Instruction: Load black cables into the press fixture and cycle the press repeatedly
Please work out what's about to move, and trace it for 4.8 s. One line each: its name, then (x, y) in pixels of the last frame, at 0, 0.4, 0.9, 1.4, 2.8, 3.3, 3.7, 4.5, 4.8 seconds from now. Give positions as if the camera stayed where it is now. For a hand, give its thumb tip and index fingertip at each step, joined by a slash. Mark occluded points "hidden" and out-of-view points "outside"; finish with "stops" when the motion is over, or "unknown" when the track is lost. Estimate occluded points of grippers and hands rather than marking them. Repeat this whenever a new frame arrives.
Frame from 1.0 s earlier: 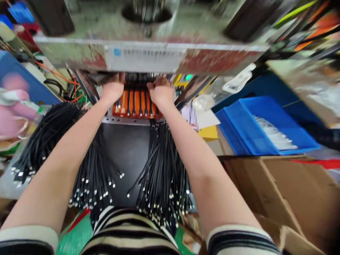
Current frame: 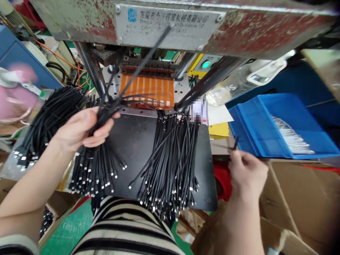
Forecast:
bunch of black cables: (104, 117) outside (49, 122) (44, 126) (44, 126) (44, 126) (44, 126) hidden hidden
pair of black cables: hidden (107, 148) (92, 136) (119, 81) (119, 66) stops
pair of black cables: hidden hidden hidden hidden hidden (158, 133) (126, 136) (142, 56) (143, 77)
left hand: (119, 123)/(128, 121) (4, 96)/(6, 84) (60, 120)/(38, 110) (115, 104)/(120, 100) (99, 117)/(94, 118) (85, 106)/(84, 108) (116, 105)/(117, 108) (137, 91)/(137, 80) (129, 119)/(139, 105)
right hand: (231, 144)/(225, 146) (165, 149)/(162, 145) (110, 143)/(110, 143) (121, 70)/(121, 76) (169, 131)/(174, 137) (159, 121)/(154, 117) (130, 117)/(124, 121) (137, 76)/(138, 84) (137, 83)/(134, 82)

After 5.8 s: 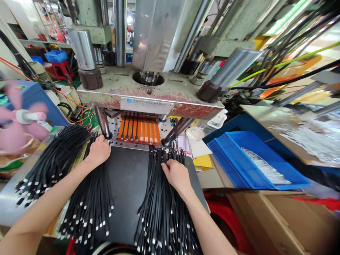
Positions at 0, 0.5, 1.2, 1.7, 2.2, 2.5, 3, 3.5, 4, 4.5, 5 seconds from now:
pair of black cables: hidden (143, 154) (142, 152) (149, 127) (145, 125) (148, 132) (144, 128) stops
flat black cable: hidden hidden hidden (146, 189) (146, 189) (146, 189) (146, 189) (138, 172) (139, 172) (151, 150) (167, 127)
flat black cable: hidden hidden hidden hidden hidden hidden hidden (98, 168) (100, 160) (138, 160) (164, 126)
left hand: (109, 144)/(106, 144) (140, 149)/(141, 150) (150, 129)/(150, 133) (145, 140)/(148, 135) (148, 142)/(149, 130) (147, 118)/(147, 115) (113, 135)/(112, 135) (100, 142)/(97, 141) (108, 142)/(107, 144) (154, 150)/(152, 153) (172, 126)/(171, 122)
right hand: (165, 164)/(168, 169) (147, 155)/(143, 157) (136, 161)/(135, 163) (145, 123)/(147, 127) (147, 123)/(146, 122) (146, 130)/(146, 130) (146, 160)/(149, 164) (137, 170)/(133, 168) (131, 170)/(129, 170) (142, 162)/(141, 167) (155, 125)/(156, 130)

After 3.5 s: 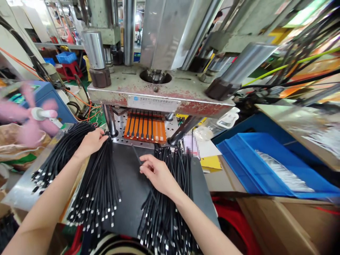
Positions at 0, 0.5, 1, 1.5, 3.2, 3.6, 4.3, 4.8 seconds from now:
flat black cable: (143, 169) (145, 168) (158, 147) (175, 124) (164, 125) stops
flat black cable: (105, 163) (107, 156) (148, 157) (173, 124) (159, 124) stops
left hand: (107, 139)/(104, 137) (115, 138)/(114, 140) (160, 146)/(158, 149) (179, 122)/(178, 119) unknown
right hand: (142, 166)/(139, 164) (137, 165)/(134, 166) (148, 157)/(147, 162) (162, 123)/(162, 128) (206, 239)/(205, 237) unknown

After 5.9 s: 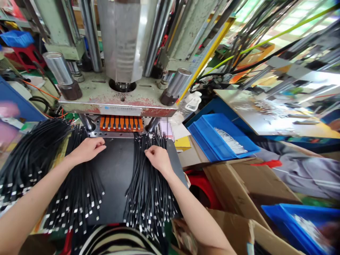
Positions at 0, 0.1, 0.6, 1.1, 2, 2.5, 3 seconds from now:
pair of black cables: hidden hidden (115, 155) (111, 151) (105, 164) stops
left hand: (105, 145)/(103, 148) (108, 147)/(105, 149) (107, 143)/(114, 142) (114, 138)/(111, 149) unknown
right hand: (147, 150)/(148, 155) (149, 149)/(151, 155) (117, 157)/(119, 159) (113, 147)/(114, 149) (121, 166)/(122, 164) (124, 162)/(124, 161) (125, 163)/(125, 162)

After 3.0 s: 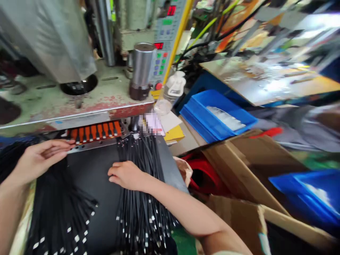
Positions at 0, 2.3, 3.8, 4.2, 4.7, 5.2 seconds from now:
pair of black cables: (75, 135) (83, 140) outside (27, 198) (14, 199) hidden
pair of black cables: (88, 133) (92, 135) outside (25, 200) (11, 201) hidden
pair of black cables: (100, 131) (103, 133) outside (23, 202) (9, 203) hidden
flat black cable: (115, 128) hidden outside hidden hidden hidden
flat black cable: (109, 130) hidden outside hidden hidden hidden
pair of black cables: (80, 188) (80, 188) (80, 188) (62, 197) (73, 194) (79, 150)
right hand: (106, 181)/(107, 179) (103, 118)/(107, 118) (161, 158)/(160, 155) (89, 198)/(91, 193) (95, 184)/(95, 185) (77, 138)/(79, 140)

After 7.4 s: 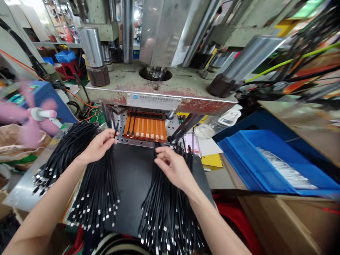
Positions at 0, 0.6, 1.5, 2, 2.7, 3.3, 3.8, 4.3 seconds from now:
pair of black cables: (113, 145) (142, 146) (140, 122) (141, 125) (142, 121) stops
pair of black cables: hidden hidden hidden hidden hidden (154, 148) (153, 137) (159, 120)
left hand: (114, 139)/(116, 137) (152, 137)/(141, 138) (140, 135)/(145, 127) (146, 108)/(147, 106) (104, 137)/(101, 138) (160, 142)/(154, 146) (173, 123)/(165, 121) (147, 138)/(153, 133)
right hand: (157, 158)/(156, 153) (137, 156)/(136, 160) (144, 119)/(143, 119) (142, 120)/(145, 121) (176, 156)/(174, 158) (155, 145)/(151, 152) (142, 163)/(138, 160) (151, 122)/(151, 125)

